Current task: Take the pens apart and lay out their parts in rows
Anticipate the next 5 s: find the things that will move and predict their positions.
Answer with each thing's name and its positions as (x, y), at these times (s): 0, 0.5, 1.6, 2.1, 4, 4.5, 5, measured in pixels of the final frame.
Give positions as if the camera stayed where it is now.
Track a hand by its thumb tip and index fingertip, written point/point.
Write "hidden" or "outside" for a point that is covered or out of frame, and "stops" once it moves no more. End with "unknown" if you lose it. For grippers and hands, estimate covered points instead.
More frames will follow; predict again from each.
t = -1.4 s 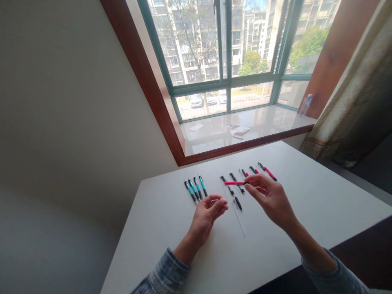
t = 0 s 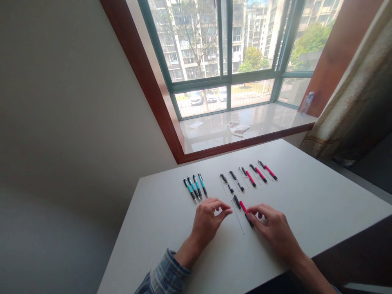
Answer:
teal pen barrel: (190, 190) (190, 190) (189, 191) (187, 196) (197, 191) (197, 193) (201, 187)
black pen grip section: (194, 197) (194, 197) (193, 198) (194, 199) (203, 187) (205, 187) (208, 182)
small silver pen tip: (232, 212) (236, 216) (243, 181) hidden hidden hidden hidden
silver pen nose cone: hidden hidden hidden (200, 200) (209, 183) (210, 183) (214, 178)
left hand: (235, 210)/(233, 212) (239, 216)/(239, 218) (185, 194)/(193, 191) (188, 198)/(190, 199) (200, 191)/(200, 190) (201, 192)/(202, 191) (207, 186)/(208, 182)
right hand: (250, 214)/(246, 214) (241, 218)/(239, 221) (245, 182)/(246, 184) (246, 212)/(245, 216) unknown

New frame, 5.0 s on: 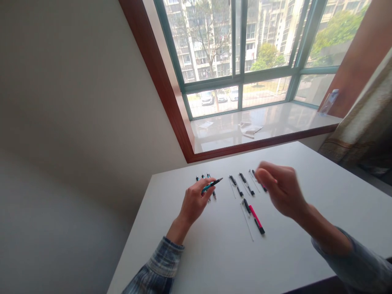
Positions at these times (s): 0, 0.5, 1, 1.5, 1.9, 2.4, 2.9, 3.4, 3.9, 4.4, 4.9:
teal pen barrel: (208, 187) (220, 184) (221, 186) (220, 186) (218, 187) (219, 189) (220, 189) (221, 186) (225, 191) stops
black pen grip section: (215, 182) (228, 181) (229, 183) (227, 183) (225, 182) (226, 184) (227, 184) (226, 183) (232, 185) stops
silver pen nose cone: (221, 179) (234, 179) (233, 181) (231, 180) (232, 176) (254, 191) hidden hidden hidden hidden hidden
left hand: (213, 187)/(215, 182) (227, 186)/(227, 180) (227, 189)/(229, 182) (225, 188)/(227, 183) (222, 185)/(224, 184) (223, 187)/(224, 187) (225, 188)/(225, 186) (225, 187)/(225, 183) (230, 191)/(230, 186) (229, 189)/(228, 194) (231, 188)/(229, 198)

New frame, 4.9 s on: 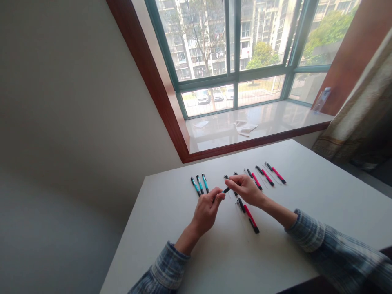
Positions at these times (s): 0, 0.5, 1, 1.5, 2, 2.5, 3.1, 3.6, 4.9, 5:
teal pen barrel: (220, 195) (222, 197) (222, 198) (220, 200) (218, 196) (221, 198) (220, 202) (222, 204) (224, 207) (224, 207)
black pen grip section: (227, 190) (228, 192) (228, 193) (226, 194) (223, 187) (225, 191) (226, 189) (226, 188) (233, 175) (235, 173)
right hand: (225, 182)/(240, 191) (226, 184)/(240, 192) (226, 185)/(242, 191) (225, 188)/(239, 192) (227, 189)/(222, 182) (228, 188)/(223, 174) (230, 188)/(223, 170) (230, 187)/(225, 176) (238, 172)/(234, 163) (239, 170)/(235, 162)

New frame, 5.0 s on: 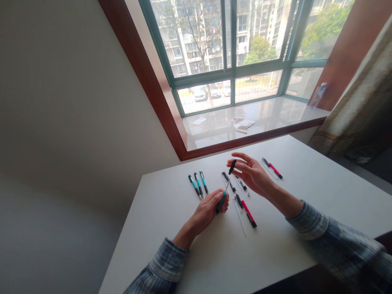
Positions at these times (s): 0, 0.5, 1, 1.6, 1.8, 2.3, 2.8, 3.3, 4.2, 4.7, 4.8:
red pen barrel with black grip: (249, 214) (249, 214) (249, 214) (249, 214) (249, 214) (246, 216) (245, 217) (240, 217) stops
teal pen barrel: (222, 202) (210, 193) (209, 190) (209, 191) (215, 198) (221, 203) (221, 204) (223, 203) (225, 207) (220, 201) (220, 200)
black pen grip section: (232, 167) (249, 178) (255, 206) (256, 206) (257, 209) (254, 212) (253, 212) (249, 213) (252, 210) (254, 207) (254, 204)
thin clear pen refill: (240, 219) (240, 219) (240, 219) (240, 219) (240, 219) (240, 219) (240, 222) (232, 223) stops
thin white pen refill: (227, 185) (209, 179) (211, 180) (212, 181) (224, 193) (232, 202) (232, 202) (233, 204) (237, 207) (229, 199) (229, 198)
left hand: (225, 192)/(227, 202) (210, 189)/(212, 197) (216, 191)/(212, 199) (217, 193)/(214, 200) (223, 199)/(221, 205) (230, 207)/(229, 205) (228, 206)/(229, 204) (229, 206)/(231, 204) (231, 209)/(235, 207) (225, 203)/(228, 196) (224, 202)/(227, 196)
right hand: (237, 164)/(232, 156) (246, 181)/(244, 176) (255, 209)/(249, 200) (255, 209)/(252, 206) (255, 210)/(249, 207) (250, 212)/(244, 213) (248, 212)/(243, 214) (246, 214)/(240, 214) (251, 211)/(244, 205) (252, 209)/(249, 205) (252, 205)/(245, 201)

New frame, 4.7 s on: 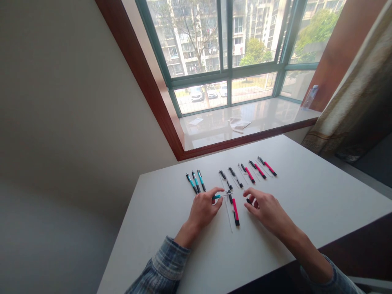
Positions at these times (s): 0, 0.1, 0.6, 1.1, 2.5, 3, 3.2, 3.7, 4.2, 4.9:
teal pen barrel: (217, 197) (217, 196) (211, 193) (212, 194) (226, 213) (220, 206) (218, 203) (214, 192) stops
black pen grip section: (249, 201) (249, 198) hidden hidden hidden hidden hidden hidden (253, 190) (250, 195)
thin white pen refill: (226, 194) (226, 194) (220, 187) (221, 189) (237, 219) (232, 211) (228, 206) (221, 187) (217, 178) (218, 179)
left hand: (222, 198)/(225, 192) (221, 198)/(224, 192) (218, 193)/(216, 192) (218, 195)/(217, 194) (231, 219)/(238, 216) (224, 210)/(229, 209) (221, 206)/(226, 206) (225, 196)/(225, 192) (222, 191)/(221, 188) (223, 193)/(222, 189)
right hand: (247, 203)/(244, 199) (247, 200)/(241, 196) (231, 185)/(226, 190) (232, 186)/(227, 190) (246, 198)/(243, 206) (249, 202)/(243, 207) (248, 203)/(241, 206) (257, 191)/(251, 194) (249, 193)/(244, 189) (255, 199)/(252, 195)

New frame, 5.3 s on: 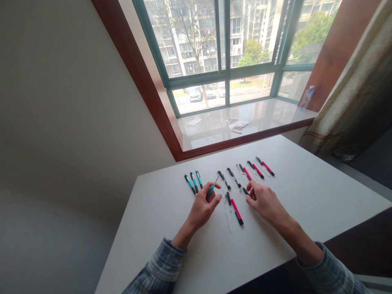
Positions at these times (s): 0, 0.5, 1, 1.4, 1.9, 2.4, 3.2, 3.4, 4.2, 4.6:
teal pen barrel: (210, 191) (211, 191) (213, 197) (215, 204) (215, 203) (214, 204) (217, 206) (217, 206) (220, 201) (222, 198)
thin white pen refill: (216, 180) (217, 181) (221, 186) (227, 195) (228, 195) (225, 196) (233, 199) (235, 196) (236, 188) (245, 186)
left hand: (221, 195)/(220, 191) (223, 194)/(221, 191) (217, 190)/(223, 197) (225, 199)/(228, 207) (224, 200)/(224, 210) (225, 199)/(225, 209) (231, 202)/(230, 213) (231, 203)/(230, 214) (231, 203)/(232, 215) (222, 195)/(228, 204)
right hand: (249, 196)/(248, 194) (247, 197)/(246, 195) (239, 193)/(241, 191) (230, 196)/(230, 197) (246, 184)/(247, 184) (243, 199)/(243, 203) (232, 204)/(229, 200) (234, 198)/(233, 199) (231, 202)/(228, 204) (247, 204)/(247, 198)

